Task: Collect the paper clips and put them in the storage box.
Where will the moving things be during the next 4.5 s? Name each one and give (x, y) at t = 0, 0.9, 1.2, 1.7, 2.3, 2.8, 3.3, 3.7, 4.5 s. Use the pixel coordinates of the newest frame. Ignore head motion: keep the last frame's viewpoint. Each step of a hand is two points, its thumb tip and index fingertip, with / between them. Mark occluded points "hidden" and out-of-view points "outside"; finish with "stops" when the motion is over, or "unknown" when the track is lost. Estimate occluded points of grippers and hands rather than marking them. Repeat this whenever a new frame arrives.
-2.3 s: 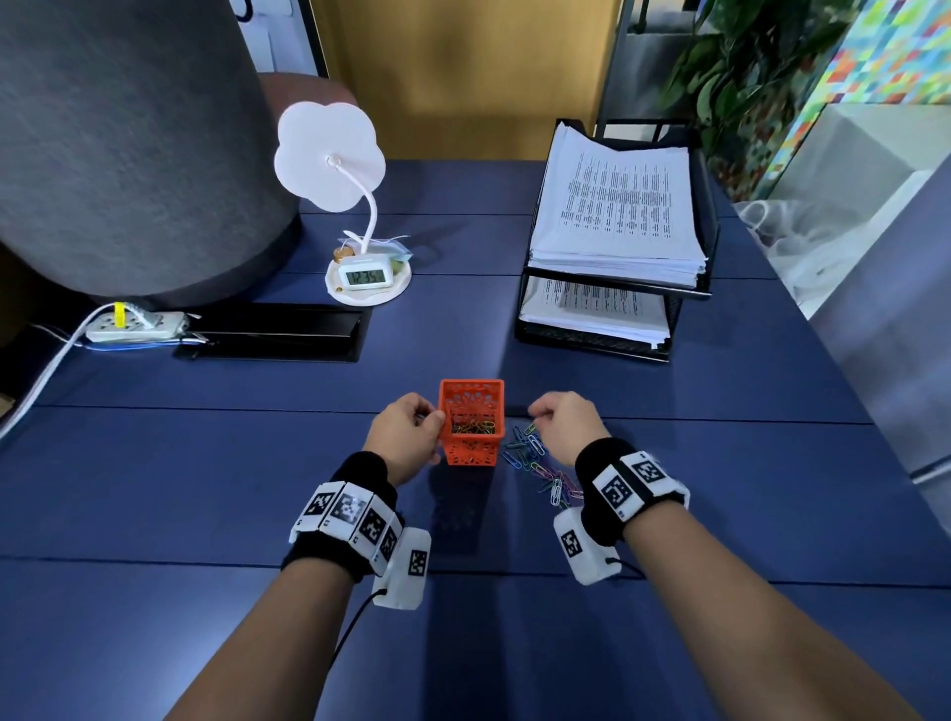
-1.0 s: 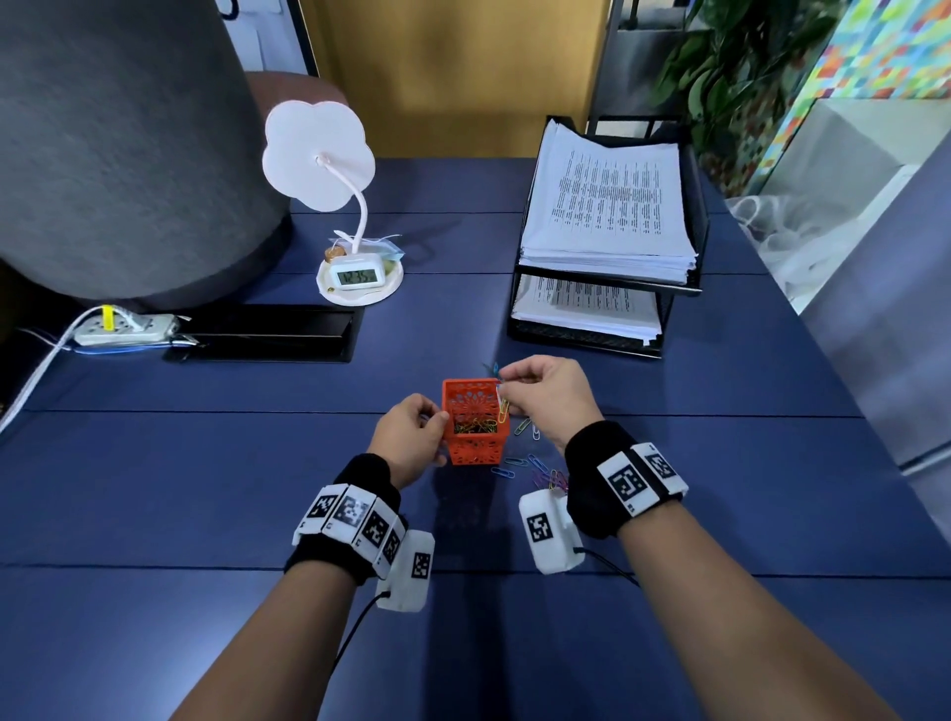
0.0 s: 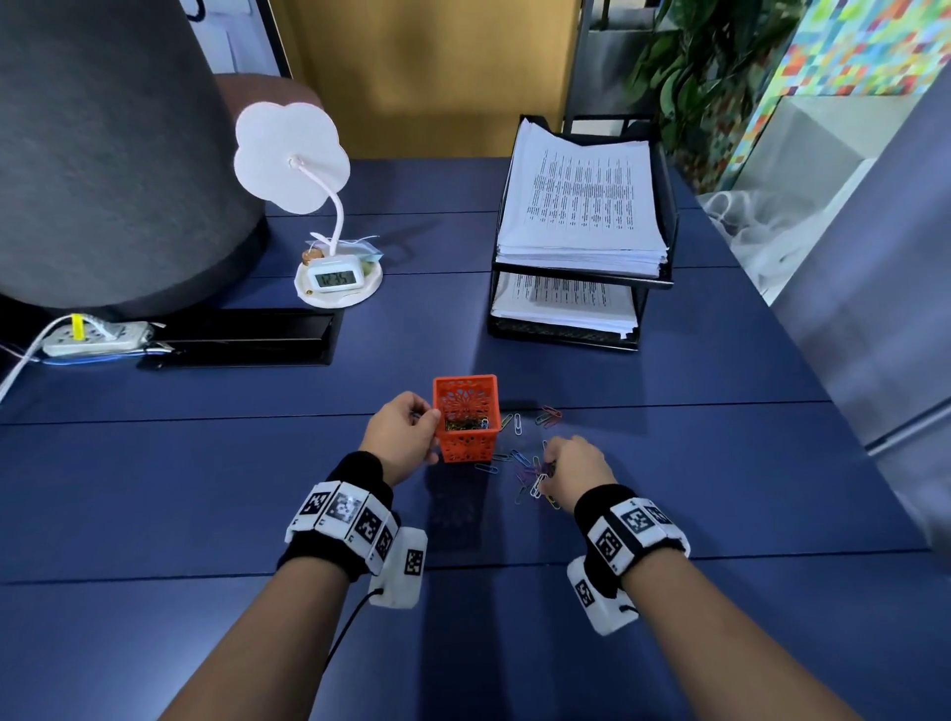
yellow paper clip: hidden hidden (560, 491) (561, 476) (533, 405) hidden hidden hidden hidden
right hand: (549, 477)/(550, 458) (518, 397)/(515, 388) (543, 412)/(536, 407) (581, 475)/(571, 474) (543, 418)/(538, 416) (543, 392)/(532, 394) (547, 440)/(534, 417) (568, 450)/(553, 451) (565, 466)/(549, 468)

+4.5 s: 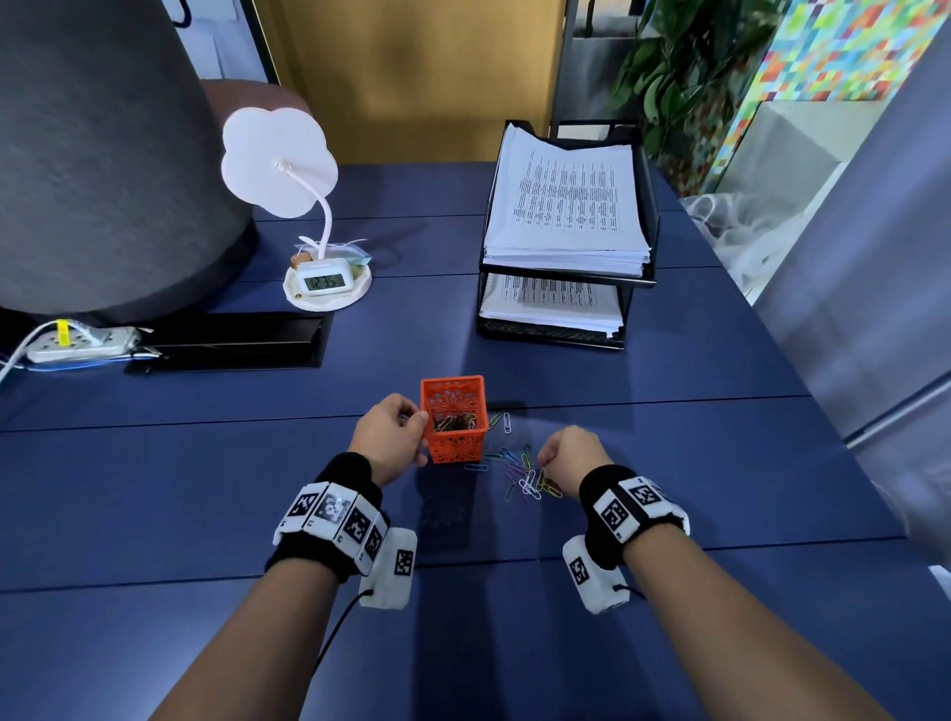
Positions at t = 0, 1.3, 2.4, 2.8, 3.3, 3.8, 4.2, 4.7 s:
yellow paper clip: (545, 479) (487, 387) hidden hidden hidden hidden hidden hidden
white paper clips: (530, 485) (530, 485) (529, 470) (533, 459) hidden hidden hidden hidden
right hand: (554, 463)/(538, 466) (490, 405)/(486, 393) (550, 473)/(535, 466) (529, 433)/(515, 431) (481, 377)/(474, 369) (504, 492)/(505, 446) (523, 471)/(525, 476) (530, 467)/(527, 472)

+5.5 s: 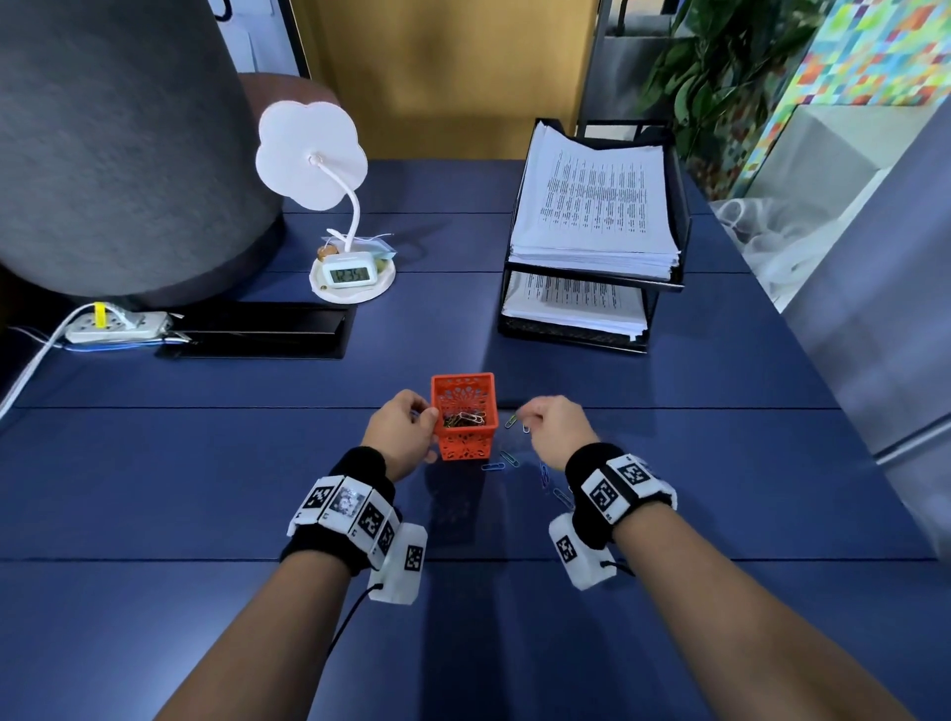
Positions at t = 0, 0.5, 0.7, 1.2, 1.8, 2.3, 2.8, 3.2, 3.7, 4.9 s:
right hand: (536, 423)/(520, 423) (524, 460)/(506, 461) (525, 463)/(508, 459) (530, 413)/(514, 409) (554, 504)/(582, 462) (563, 483)/(563, 483) (538, 435)/(537, 425) (532, 385)/(522, 398) (496, 462)/(500, 453) (547, 481)/(546, 476)

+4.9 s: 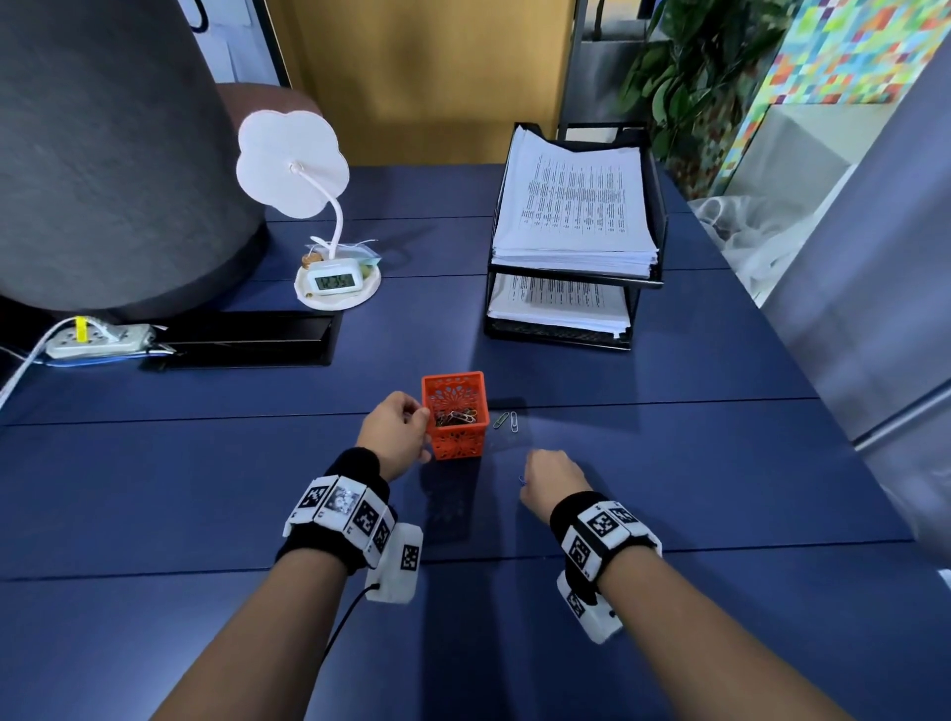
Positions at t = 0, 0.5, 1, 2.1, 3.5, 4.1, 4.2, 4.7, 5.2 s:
orange plastic storage basket: (455, 415) (455, 415) (455, 415) (455, 415) (455, 415) (455, 415) (455, 415) (457, 390) (429, 332)
green and white paper clip pair: (508, 421) (508, 421) (508, 421) (509, 414) (503, 432) (484, 360) (462, 373) hidden hidden
left hand: (423, 407)/(423, 417) (422, 407)/(421, 416) (424, 408)/(425, 415) (417, 396)/(417, 402) (419, 389)/(421, 395) (419, 389)/(421, 395) (417, 388)/(421, 394) (404, 429)/(378, 396) (405, 460)/(368, 385)
right hand: (536, 479)/(535, 474) (545, 472)/(540, 474) (500, 378)/(495, 371) (507, 416)/(516, 415) (511, 418)/(509, 417) (488, 362)/(489, 364) (479, 361)/(475, 368) (465, 394)/(468, 391) (430, 326)/(429, 324)

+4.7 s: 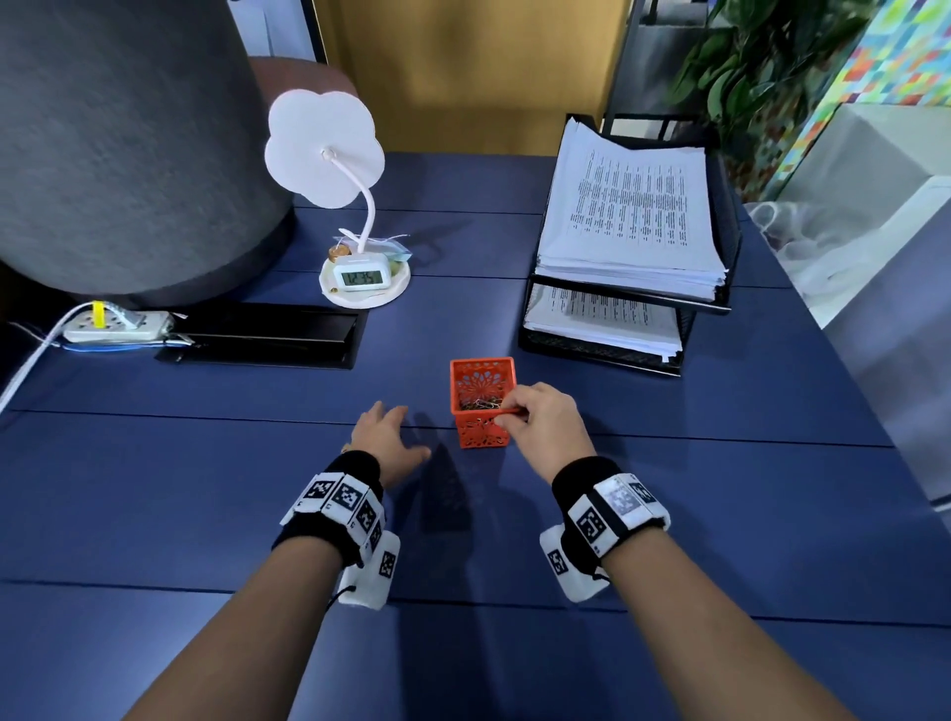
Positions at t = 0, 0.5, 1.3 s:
orange plastic storage basket: (483, 401) (453, 333) (440, 271)
left hand: (428, 447)/(400, 407) (426, 481)/(391, 393) (413, 446)/(403, 365)
right hand: (497, 418)/(500, 415) (462, 337)/(460, 334) (449, 265)/(448, 270)

